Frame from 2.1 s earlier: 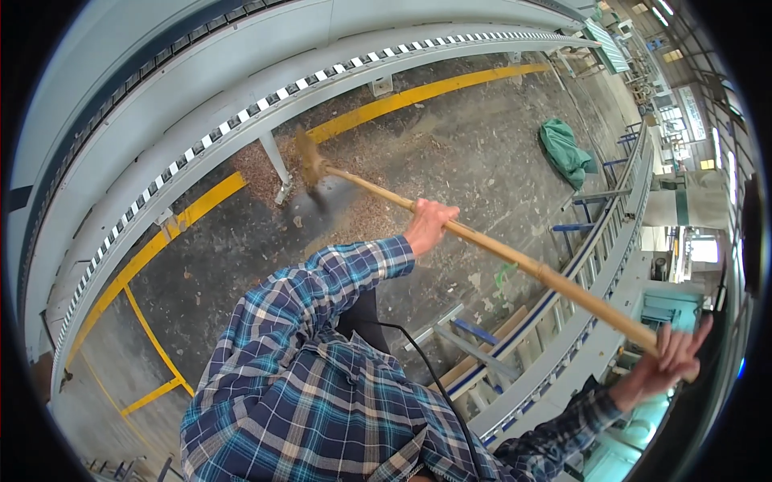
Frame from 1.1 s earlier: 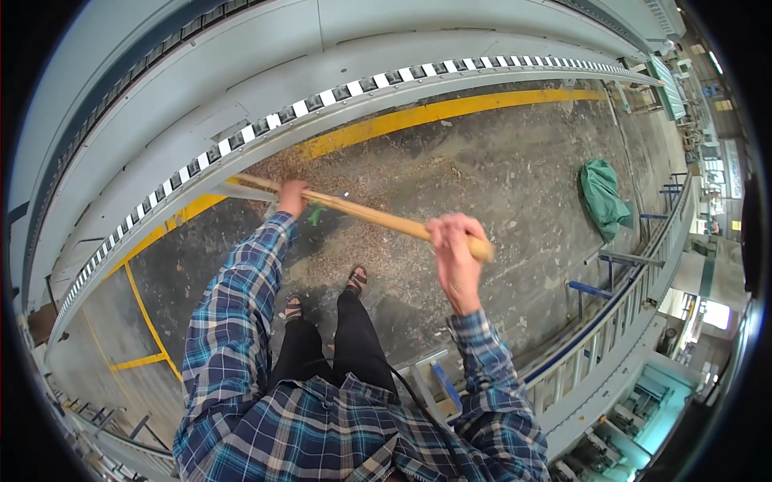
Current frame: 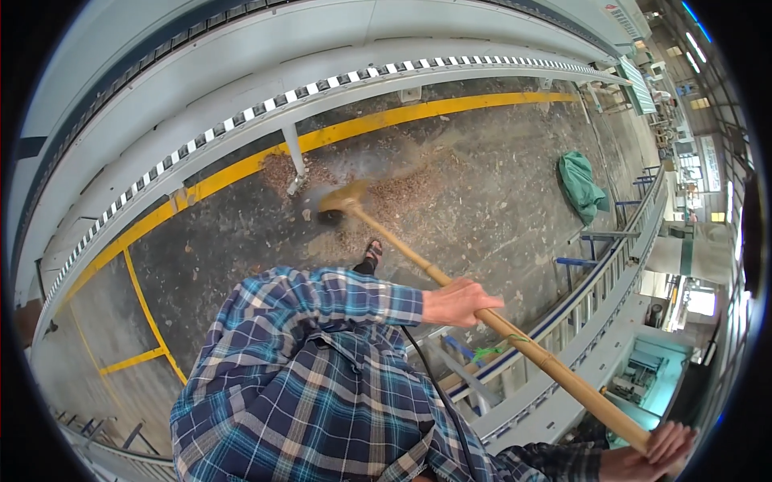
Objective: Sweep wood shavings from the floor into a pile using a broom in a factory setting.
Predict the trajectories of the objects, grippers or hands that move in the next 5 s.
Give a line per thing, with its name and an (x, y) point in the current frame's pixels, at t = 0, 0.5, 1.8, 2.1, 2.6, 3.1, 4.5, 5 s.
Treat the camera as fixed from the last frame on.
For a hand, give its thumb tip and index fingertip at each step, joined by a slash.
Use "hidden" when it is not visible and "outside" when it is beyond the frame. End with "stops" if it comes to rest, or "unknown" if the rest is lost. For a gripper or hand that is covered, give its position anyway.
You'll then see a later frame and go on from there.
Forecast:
bamboo-handled broom: (429, 270) (372, 303) (285, 331) (254, 405) (247, 380) (283, 398) (441, 321) (446, 240)
left hand: (479, 310)/(505, 301) (354, 289)/(380, 281) (284, 293)/(293, 297) (262, 367)/(273, 375) (262, 344)/(275, 345) (293, 358)/(308, 356) (405, 310)/(424, 300) (425, 258)/(436, 248)

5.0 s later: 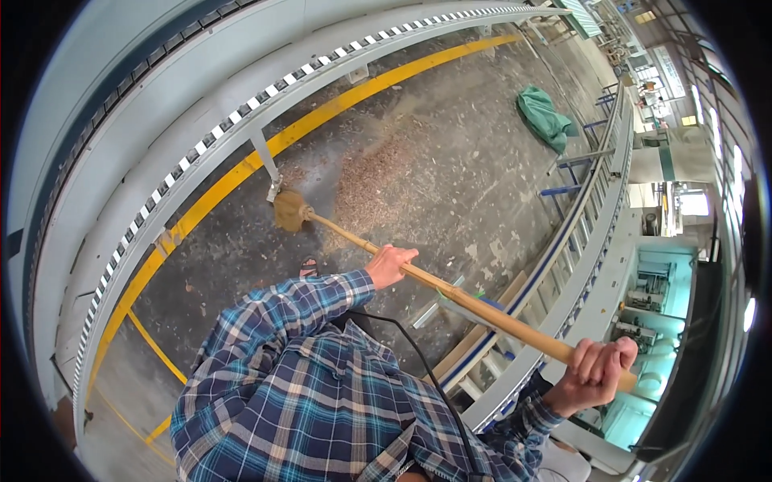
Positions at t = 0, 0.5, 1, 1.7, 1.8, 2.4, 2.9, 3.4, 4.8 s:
bamboo-handled broom: (420, 275) (469, 256) (409, 179) (499, 215) (480, 217) (503, 211) (397, 164) (496, 213) (526, 286)
left hand: (405, 269)/(413, 258) (447, 251)/(456, 236) (373, 178)/(377, 171) (474, 218)/(478, 206) (453, 222)/(457, 211) (463, 210)/(475, 198) (364, 162)/(367, 161) (449, 211)/(458, 203) (474, 255)/(474, 252)
right hand: (618, 354)/(620, 348) (670, 354)/(675, 346) (538, 185)/(538, 177) (677, 261)/(681, 244) (652, 246)/(652, 234) (656, 282)/(658, 272) (503, 204)/(505, 196) (626, 315)/(638, 305) (628, 342)/(633, 331)

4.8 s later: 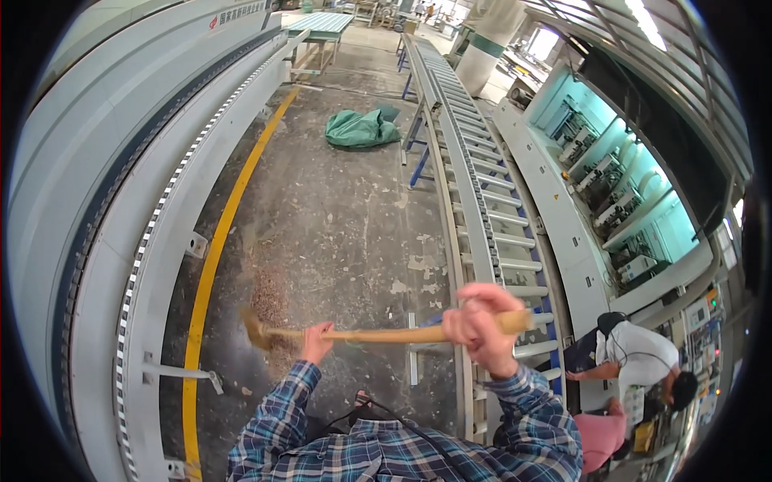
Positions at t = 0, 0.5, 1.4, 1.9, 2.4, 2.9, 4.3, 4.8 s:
bamboo-handled broom: (350, 336) (387, 365) (362, 318) (295, 270) (286, 232) (307, 227) (308, 326) (346, 322)
left hand: (334, 329)/(333, 325) (375, 378)/(374, 370) (342, 334)/(341, 320) (296, 290)/(300, 281) (297, 261)/(301, 247) (321, 260)/(323, 251) (315, 369)/(325, 375) (356, 352)/(369, 355)
right hand: (479, 301)/(468, 285) (481, 252)/(468, 244) (481, 217)/(472, 209) (432, 163)/(418, 144) (386, 121)/(386, 104) (379, 94)/(363, 87) (194, 357)/(246, 349) outside

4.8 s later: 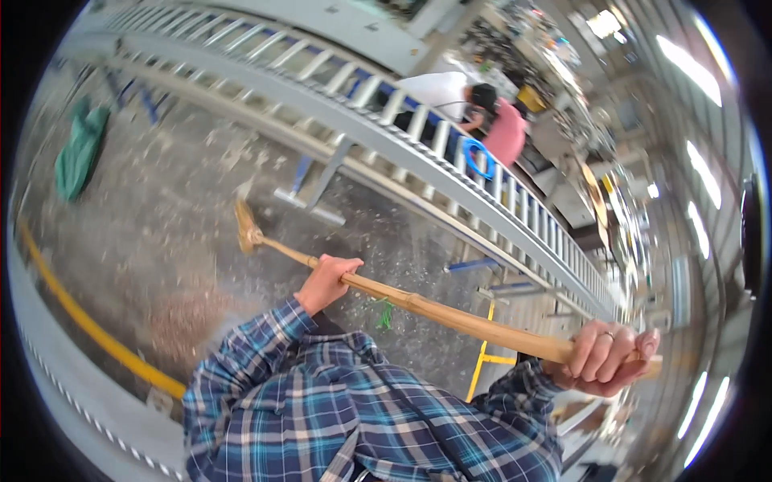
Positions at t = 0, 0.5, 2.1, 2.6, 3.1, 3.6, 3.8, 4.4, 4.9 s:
bamboo-handled broom: (368, 286) (382, 227) (247, 108) outside (243, 17) (184, 61) (177, 143) (138, 124) (132, 240)
left hand: (350, 275)/(361, 264) (331, 233)/(333, 229) (234, 140)/(236, 134) (342, 4)/outside (256, 81)/(250, 71) (191, 159)/(186, 154) (216, 216)/(211, 216) (162, 163)/(155, 163) (168, 270)/(163, 268)
right hand: (641, 371)/(640, 351) (545, 219)/(529, 206) outside outside outside outside (136, 30)/(133, 42) outside (88, 108)/(87, 121)

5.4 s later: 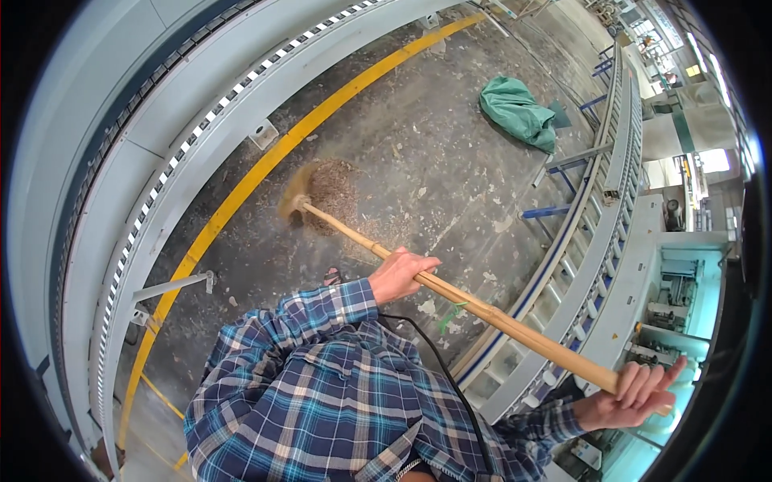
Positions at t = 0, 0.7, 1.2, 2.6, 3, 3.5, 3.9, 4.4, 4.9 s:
bamboo-handled broom: (434, 283) (288, 263) (284, 260) (291, 282) (299, 285) (301, 288) (326, 301) (329, 297) (302, 284)
left hand: (417, 279)/(434, 267) (280, 257)/(282, 257) (276, 255)/(277, 255) (278, 274)/(279, 273) (289, 285)/(295, 286) (294, 288)/(303, 285) (320, 304)/(325, 302) (317, 293)/(324, 291) (286, 278)/(289, 278)
right hand: (670, 403)/(683, 354) (380, 324)/(374, 322) (356, 344)/(347, 342) (365, 341)/(365, 338) (377, 384)/(373, 380) (420, 389)/(417, 381) (401, 369)/(427, 358) (389, 335)/(401, 333) (345, 308)/(353, 308)

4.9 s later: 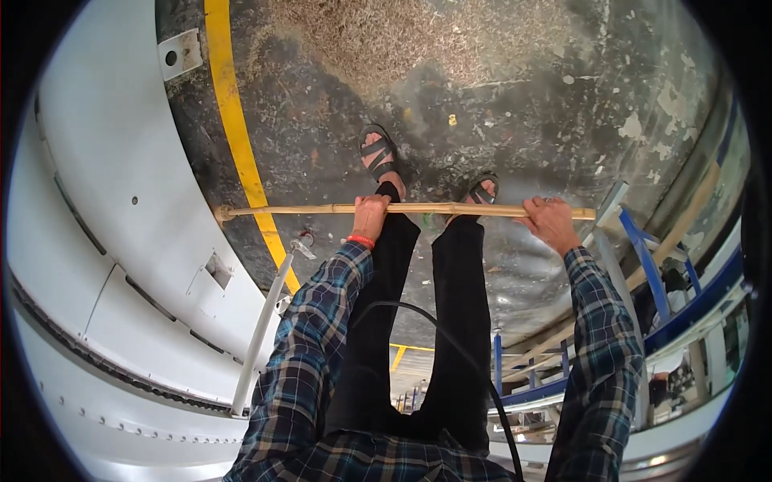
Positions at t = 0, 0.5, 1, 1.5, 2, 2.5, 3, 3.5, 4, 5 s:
bamboo-handled broom: (417, 207) (422, 179) (413, 171) (407, 167) (345, 161) (405, 229) (369, 224) (399, 272) (354, 262) (417, 381)
left hand: (386, 205)/(390, 199) (434, 177)/(437, 175) (428, 167)/(429, 166) (394, 161)/(396, 161) (288, 152)/(292, 144) (402, 215)/(406, 211) (331, 199)/(334, 187) (375, 254)/(382, 249) (322, 220)/(326, 212) (406, 321)/(408, 320)
right hand: (520, 219)/(535, 210) (578, 199)/(578, 186) (573, 180)/(569, 165) (581, 198)/(577, 188) (460, 178)/(460, 175) (568, 335)/(571, 326) (531, 298)/(532, 295) (537, 385)/(541, 382) (514, 364)/(517, 362) outside

